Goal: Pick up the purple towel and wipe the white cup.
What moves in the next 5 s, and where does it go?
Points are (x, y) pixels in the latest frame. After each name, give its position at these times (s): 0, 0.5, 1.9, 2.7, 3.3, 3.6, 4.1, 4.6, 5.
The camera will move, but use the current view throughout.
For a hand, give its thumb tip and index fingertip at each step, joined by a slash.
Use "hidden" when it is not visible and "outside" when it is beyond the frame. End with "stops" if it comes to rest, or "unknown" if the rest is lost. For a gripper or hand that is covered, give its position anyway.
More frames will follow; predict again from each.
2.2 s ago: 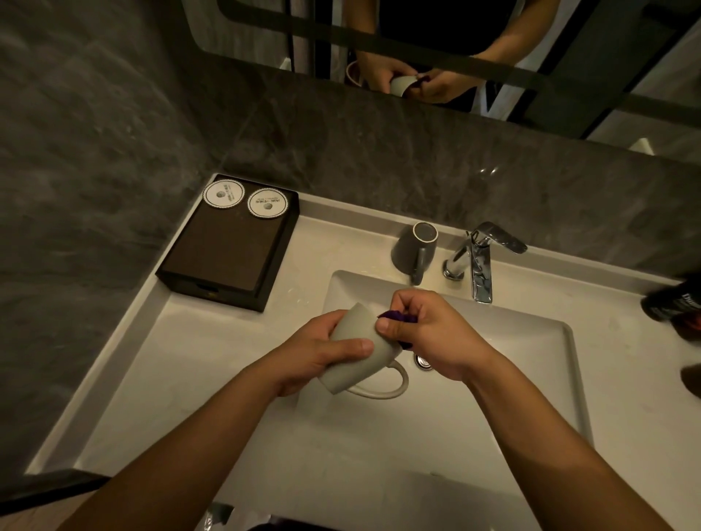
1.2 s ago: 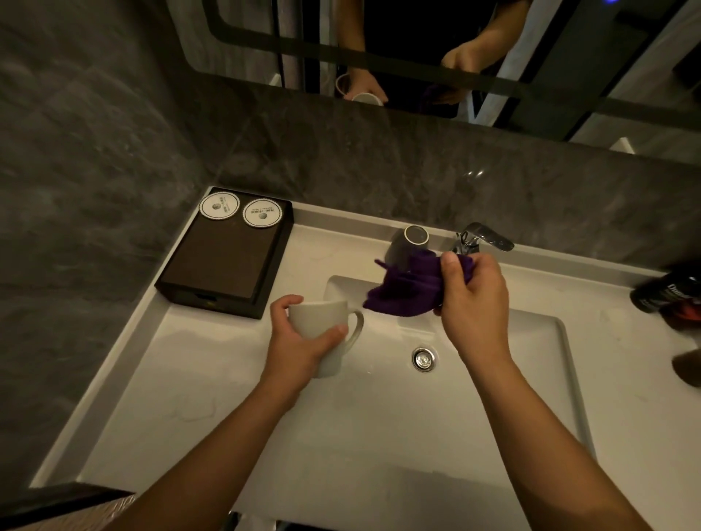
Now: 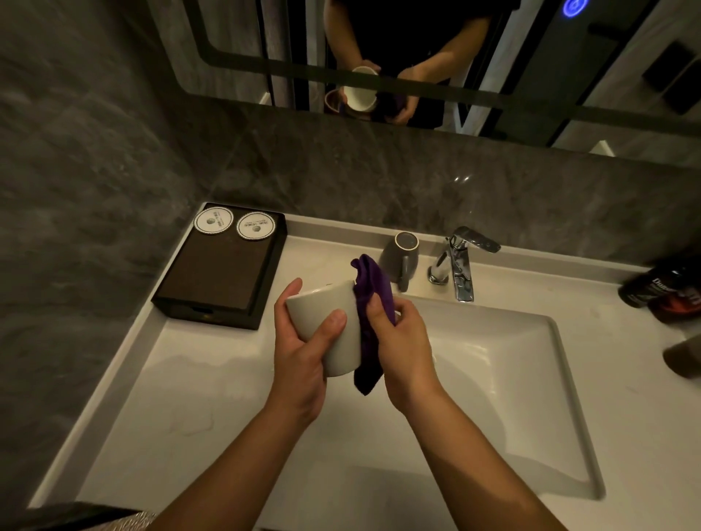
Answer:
white mug: (328, 327) (321, 321) (321, 310) (332, 315) (343, 319) (351, 319) (353, 318) (350, 313) (343, 317)
purple towel: (370, 317) (363, 312) (357, 308) (356, 316) (365, 319) (370, 325) (370, 337) (376, 320) (365, 336)
left hand: (345, 316)/(304, 280) (327, 298)/(327, 285) (309, 282)/(320, 280) (316, 302)/(331, 298) (325, 300)/(342, 296) (330, 292)/(344, 295) (326, 290)/(331, 294) (315, 272)/(324, 279) (317, 277)/(337, 288)
right hand: (370, 294)/(375, 293) (357, 316)/(379, 283) (364, 304)/(354, 289) (377, 289)/(377, 266) (380, 284)/(363, 297) (388, 295)/(379, 287) (393, 298)/(375, 286) (381, 310)/(382, 286) (382, 313)/(370, 293)

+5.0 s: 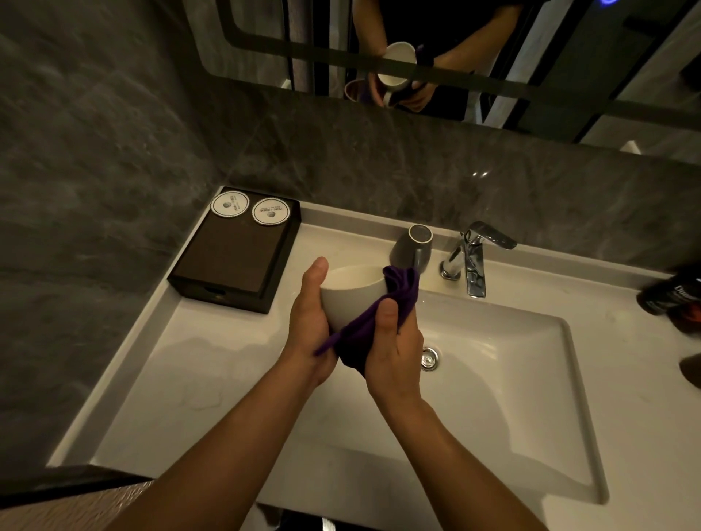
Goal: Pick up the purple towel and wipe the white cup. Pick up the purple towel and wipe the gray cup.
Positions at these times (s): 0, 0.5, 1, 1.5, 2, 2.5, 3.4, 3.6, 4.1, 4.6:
white mug: (354, 303) (348, 287) (349, 286) (360, 287) (346, 266) (330, 236) stops
gray mug: (413, 249) (413, 249) (413, 249) (413, 249) (413, 249) (413, 249) (414, 246) (414, 245) (394, 293) (394, 303)
purple towel: (375, 322) (381, 304) (377, 319) (384, 325) (372, 331) (401, 347) (429, 340) (434, 341) (428, 300) (413, 318)
left hand: (330, 262)/(348, 275) (373, 284)/(356, 270) (350, 273)/(347, 268) (389, 302)/(347, 265) (372, 283)/(335, 245) (351, 250)/(314, 222) (427, 258)/(417, 261) (417, 256)/(418, 263) (374, 295)/(383, 299) (366, 305)/(371, 325)
right hand: (393, 300)/(381, 281) (383, 288)/(383, 270) (396, 300)/(388, 284) (412, 291)/(389, 293) (399, 300)/(385, 301) (425, 322)/(414, 319) (447, 315)/(442, 309) (450, 317)/(448, 305) (432, 293)/(424, 277) (430, 272)/(402, 282)

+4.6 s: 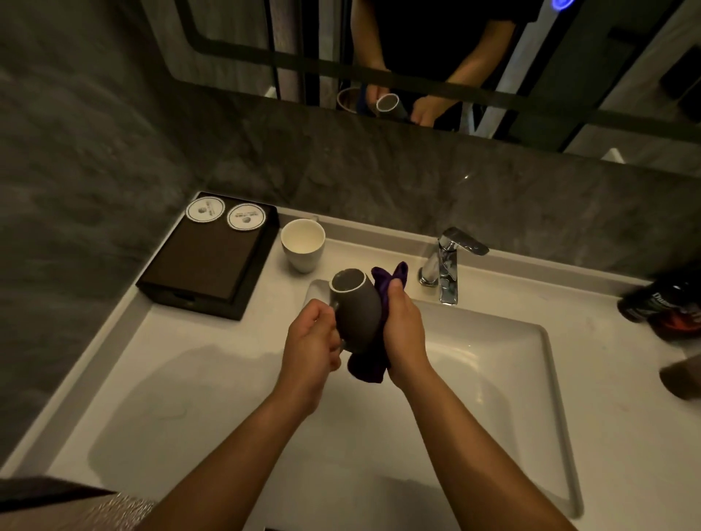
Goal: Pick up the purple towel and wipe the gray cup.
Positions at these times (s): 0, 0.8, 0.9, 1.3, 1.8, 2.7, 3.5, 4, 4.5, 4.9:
gray mug: (356, 310) (348, 352) (352, 358) (365, 352) (353, 345) (347, 338) (343, 344) (340, 340) (331, 343) (327, 341)
purple towel: (379, 325) (376, 301) (371, 302) (379, 289) (387, 273) (360, 312) (381, 334) (389, 323) (368, 334) (376, 319)
left hand: (329, 311)/(332, 332) (355, 322)/(369, 354) (363, 349)/(370, 360) (383, 393)/(368, 316) (373, 382)/(343, 303) (369, 375)/(313, 286) (339, 327)/(333, 317) (349, 360)/(321, 294) (313, 312)/(321, 324) (331, 349)/(304, 310)
right hand: (395, 279)/(369, 288) (364, 307)/(366, 285) (365, 308)/(362, 288) (372, 287)/(369, 275) (392, 267)/(412, 237) (348, 315)/(353, 317) (370, 324)/(373, 335) (366, 316)/(376, 321) (346, 331)/(357, 341) (355, 312)/(361, 327)

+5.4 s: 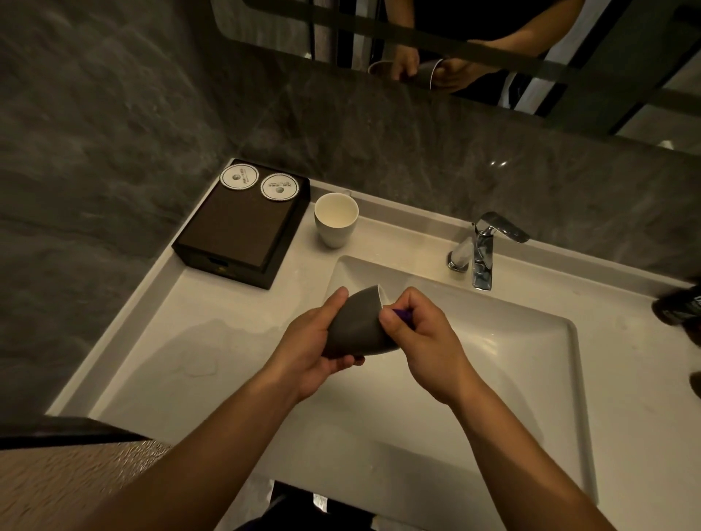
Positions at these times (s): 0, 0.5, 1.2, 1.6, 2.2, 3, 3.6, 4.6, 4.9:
gray mug: (359, 323) (363, 315) (367, 307) (362, 318) (372, 318) (374, 318) (366, 321) (382, 346) (377, 335)
purple towel: (403, 316) (418, 296) hidden hidden hidden (422, 297) hidden hidden (422, 287)
left hand: (344, 289)/(354, 311) (370, 314)/(334, 278) (374, 319)/(347, 283) (343, 281)/(369, 309) (374, 339)/(355, 286) (384, 332)/(367, 289) (361, 299)/(370, 311) (376, 298)/(365, 329) (352, 290)/(346, 325)
right hand: (382, 310)/(391, 323) (396, 285)/(399, 300) (403, 282)/(407, 297) (391, 295)/(400, 309) (396, 286)/(407, 302) (399, 288)/(411, 306) (399, 299)/(408, 315) (395, 297)/(411, 315) (465, 255)/(459, 273)

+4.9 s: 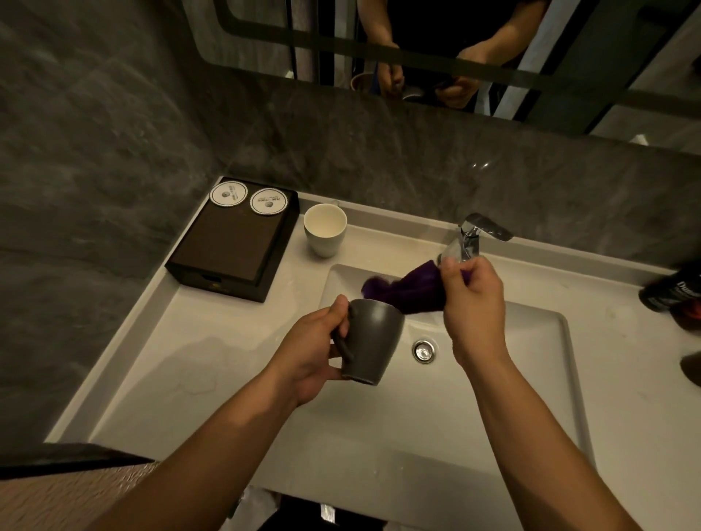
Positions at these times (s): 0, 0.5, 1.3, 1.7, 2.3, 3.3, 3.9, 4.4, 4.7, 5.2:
gray mug: (370, 339) (354, 309) (354, 310) (357, 315) (351, 305) (350, 290) (354, 289) (357, 294) (358, 298) (352, 295)
purple towel: (411, 290) (380, 301) (379, 307) (385, 310) (385, 306) (387, 291) (387, 286) (423, 288) (397, 293) (393, 283)
left hand: (343, 297)/(339, 331) (328, 283)/(338, 318) (325, 289)/(338, 322) (312, 298)/(333, 296) (318, 260)/(329, 259) (372, 266)/(342, 255) (381, 273)/(348, 256) (365, 273)/(337, 259) (365, 274)/(348, 259) (363, 268)/(346, 256)
right hand: (449, 256)/(445, 274) (383, 308)/(383, 305) (385, 307)/(392, 263) (393, 310)/(400, 265) (379, 300)/(404, 259) (384, 289)/(407, 249) (384, 290)/(399, 251) (447, 278)/(452, 253) (413, 270)/(404, 234) (393, 267)/(404, 237)

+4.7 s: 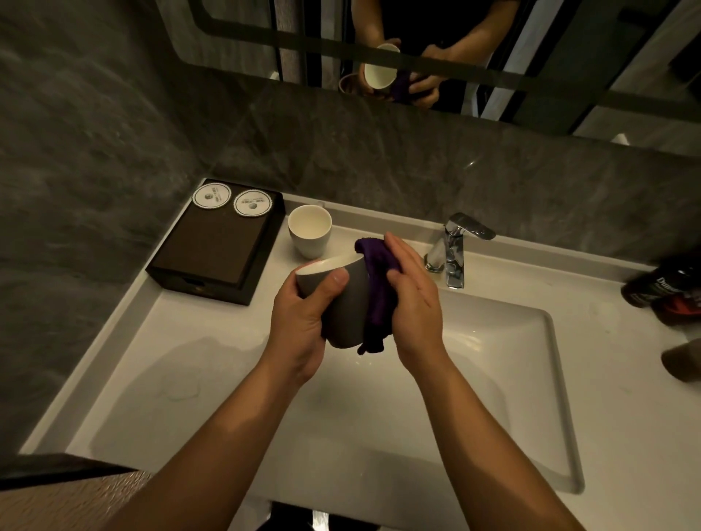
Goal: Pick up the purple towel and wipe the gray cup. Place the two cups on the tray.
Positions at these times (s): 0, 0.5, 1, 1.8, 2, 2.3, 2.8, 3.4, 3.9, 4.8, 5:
gray mug: (338, 300) (333, 297) (328, 298) (322, 287) (311, 284) (316, 283) (327, 277) (318, 269) (309, 271) (314, 261) (289, 237)
purple towel: (378, 293) (375, 283) (388, 295) (347, 317) (342, 330) (346, 324) (355, 329) (354, 346) (380, 242) (373, 244) (373, 244)
left hand: (344, 275)/(329, 260) (342, 270)/(326, 258) (328, 270)/(321, 261) (338, 272)/(306, 248) (322, 266)/(297, 250) (330, 265)/(303, 245) (334, 261)/(307, 250) (336, 264)/(304, 243) (326, 280)/(298, 246) (259, 296)/(244, 272) (202, 326)/(185, 311)
right hand: (393, 270)/(384, 235) (374, 268)/(385, 237) (418, 265)/(405, 259) (360, 292)/(362, 262) (357, 305)/(355, 274) (359, 299)/(360, 269) (369, 313)/(369, 288) (359, 326)/(344, 317) (383, 254)/(385, 231) (345, 279)/(344, 278) (314, 265)/(313, 263)

